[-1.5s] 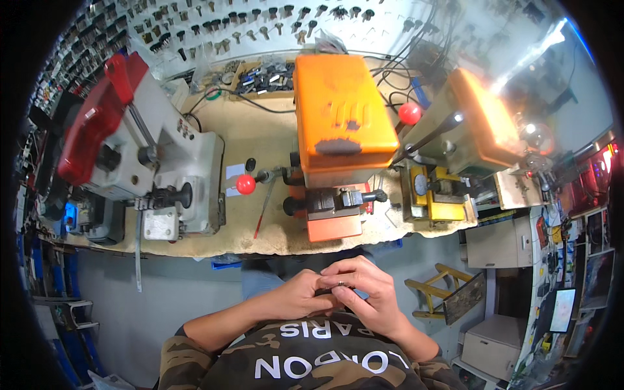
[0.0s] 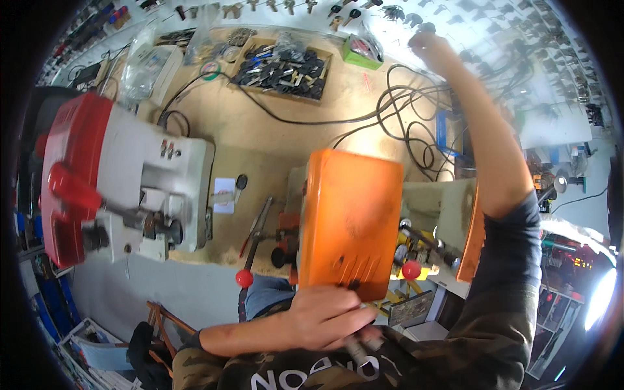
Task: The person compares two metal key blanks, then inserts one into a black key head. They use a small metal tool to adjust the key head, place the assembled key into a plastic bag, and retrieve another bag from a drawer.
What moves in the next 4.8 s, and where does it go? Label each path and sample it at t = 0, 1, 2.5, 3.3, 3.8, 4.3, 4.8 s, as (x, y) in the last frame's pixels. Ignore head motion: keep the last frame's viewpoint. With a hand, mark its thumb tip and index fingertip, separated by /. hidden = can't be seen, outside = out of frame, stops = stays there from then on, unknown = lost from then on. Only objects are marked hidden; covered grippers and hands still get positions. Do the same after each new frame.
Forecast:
key with black plastic head: (359, 351) hidden hidden (245, 190) (351, 328) (361, 312) (354, 303)
key with black plastic head: (355, 353) hidden hidden (237, 191) (349, 319) (350, 318) (346, 305)
clear plastic zip bag: (366, 45) (366, 45) (386, 45) (408, 67) (400, 307) (384, 252) (379, 273)
left hand: (369, 332)/(370, 314) (352, 310)/(347, 299) (339, 328)/(330, 300) (287, 189)/(293, 170) (353, 321)/(371, 320) (358, 311)/(368, 296) (351, 296)/(361, 292)
right hand: (411, 45)/(407, 41) (367, 54)/(367, 48) (400, 51)/(404, 48) (501, 55)/(476, 25) (431, 312)/(438, 294) (388, 269)/(397, 256) (373, 282)/(374, 275)

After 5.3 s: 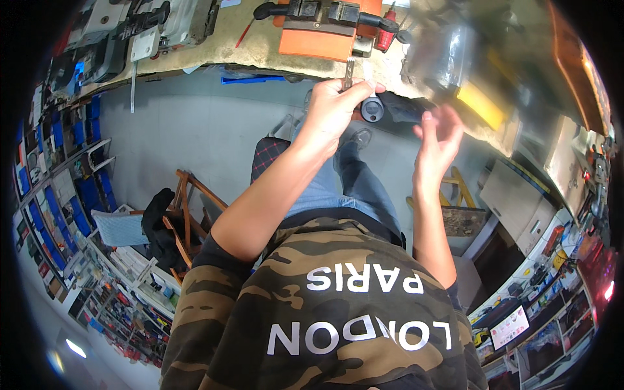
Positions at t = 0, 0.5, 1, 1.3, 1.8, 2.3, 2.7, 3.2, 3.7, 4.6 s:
key with black plastic head: (371, 103) (365, 125) (441, 120) (488, 133) (499, 138) (460, 123) (447, 124) (489, 138) (510, 152) hidden
key with black plastic head: (348, 80) (271, 51) (226, 40) stops
clear plastic zip bag: (439, 58) (439, 58) (439, 58) (442, 52) (420, 56) (435, 102) (413, 122) (444, 149) (461, 149) (477, 169)
left hand: (371, 82)/(380, 87) (261, 66)/(269, 71) (226, 45)/(218, 41) (448, 72)/(429, 51) (425, 60)/(415, 59) (431, 135)/(417, 129) (393, 136)/(378, 122) (393, 124)/(402, 127) (419, 124)/(424, 122) (441, 130)/(446, 128)
right hand: (430, 114)/(440, 107) (366, 136)/(362, 145) (439, 124)/(431, 130) (482, 137)/(480, 133) (500, 142)/(500, 123) (440, 121)/(438, 119) (437, 133)/(443, 132) (486, 165)/(484, 159) (497, 172)/(502, 171) (476, 184)/(478, 171)

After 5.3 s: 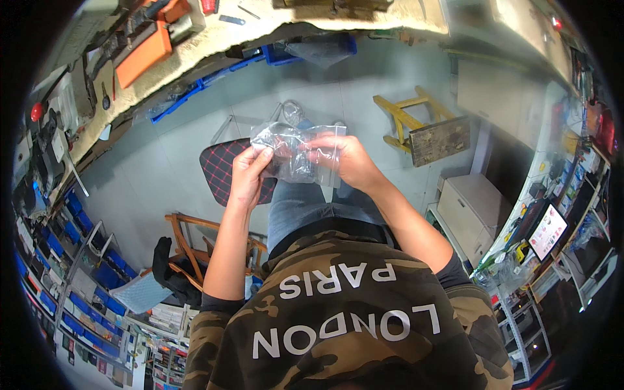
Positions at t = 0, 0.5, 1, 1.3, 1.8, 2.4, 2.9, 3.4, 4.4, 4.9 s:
key with black plastic head: hidden (390, 180) (390, 180) (390, 180) (390, 180) (390, 180) (410, 204) (444, 250) (372, 321) (349, 318)
clear plastic zip bag: (297, 153) (355, 203) (259, 46) (238, 6) outside stops
small dark red plastic pouch: (291, 152) (350, 201) (433, 158) (435, 182) (415, 214) (407, 192) (400, 178) (447, 241) (358, 327) (330, 324)
left hand: (269, 149)/(274, 149) (318, 194)/(320, 197) (213, 71)/(231, 60) (215, 16)/(237, 15) (384, 200)/(411, 182) (403, 197)/(412, 191) (398, 184)/(406, 177) (441, 247)/(454, 241) (363, 326)/(372, 328) (337, 326)/(338, 327)
right hand: (311, 158)/(305, 147) (352, 206)/(355, 202) (443, 190)/(440, 183) (441, 203)/(441, 197) (414, 226)/(416, 226) (401, 197)/(402, 197) (390, 180)/(392, 180) (449, 251)/(448, 249) (369, 334)/(367, 327) (340, 329)/(340, 323)

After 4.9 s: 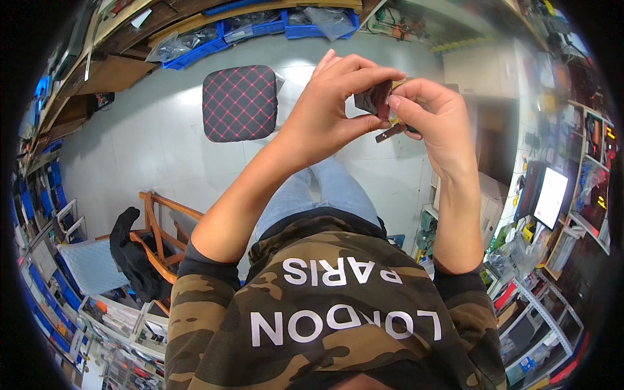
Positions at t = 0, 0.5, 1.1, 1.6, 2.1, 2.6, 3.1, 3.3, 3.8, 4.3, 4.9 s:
key with black plastic head: (398, 130) (402, 125) (391, 114) (380, 136) (370, 127) (380, 109) (277, 96) (127, 128) (53, 150) (44, 95) (70, 78)
small dark red plastic pouch: (375, 99) (382, 87) (375, 104) (367, 111) (347, 102) (343, 94) (233, 100) (138, 137) (66, 162) (50, 100) (65, 76)
left hand: (385, 125)/(393, 76) (388, 106)/(375, 102) (372, 113)/(366, 111) (364, 118)/(357, 114) (346, 115)/(343, 98) (352, 106)/(350, 84) (247, 109)/(232, 92) (150, 141)/(136, 130) (70, 162)/(63, 157) (55, 101)/(48, 96) (66, 83)/(65, 70)
right hand: (396, 99)/(391, 97) (398, 99)/(393, 100) (383, 111)/(384, 113) (369, 117)/(370, 120) (354, 109)/(356, 113) (361, 93)/(363, 97) (237, 83)/(255, 82) (112, 121)/(121, 112) (49, 153)/(51, 140) unknown

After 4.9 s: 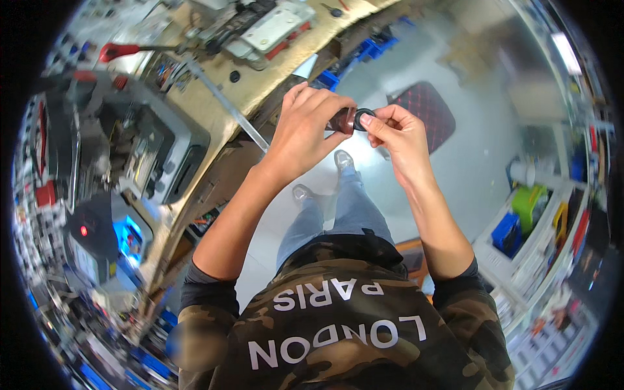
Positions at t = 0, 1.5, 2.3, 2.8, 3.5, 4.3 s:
key with black plastic head: (362, 119) (434, 207) (430, 218) (435, 195) (432, 186) (431, 185)
small dark red plastic pouch: (342, 120) (421, 198) (411, 202) (417, 179) (412, 166) (414, 169)
left hand: (343, 133)/(350, 106) (416, 211)/(435, 196) (412, 213)/(417, 202) (420, 188)/(422, 175) (410, 161)/(403, 161) (411, 153)/(403, 155)
right hand: (365, 118)/(370, 119) (436, 209)/(438, 209) (435, 225)/(441, 221) (437, 202)/(439, 198) (434, 191)/(436, 188) (432, 189)/(433, 185)

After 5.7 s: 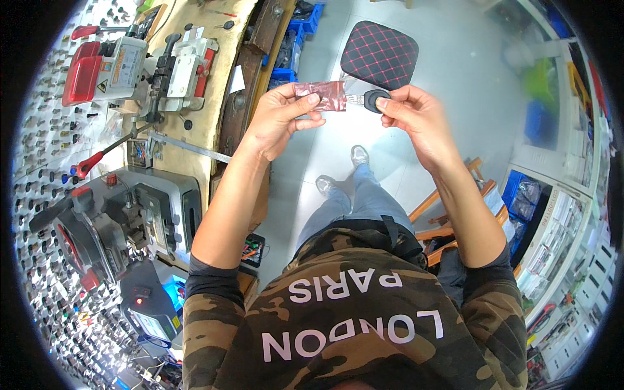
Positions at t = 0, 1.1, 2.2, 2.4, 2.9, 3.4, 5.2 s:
key with black plastic head: (371, 100) (356, 105) (345, 111) (349, 110) (351, 113) (363, 111) (351, 121)
small dark red plastic pouch: (321, 97) (314, 96) (310, 96) (312, 100) (323, 114) (329, 106) (320, 112)
left hand: (314, 96)/(319, 91) (319, 93)/(316, 88) (320, 92)/(316, 89) (325, 95)/(319, 90) (312, 83)/(329, 104) (317, 77)/(333, 98) (309, 96)/(327, 103)
right hand: (381, 101)/(384, 101) (366, 108)/(369, 107) (352, 117)/(358, 115) (355, 115)/(361, 114) (352, 119)/(358, 115) (371, 111)/(373, 112) (362, 131)/(366, 124)

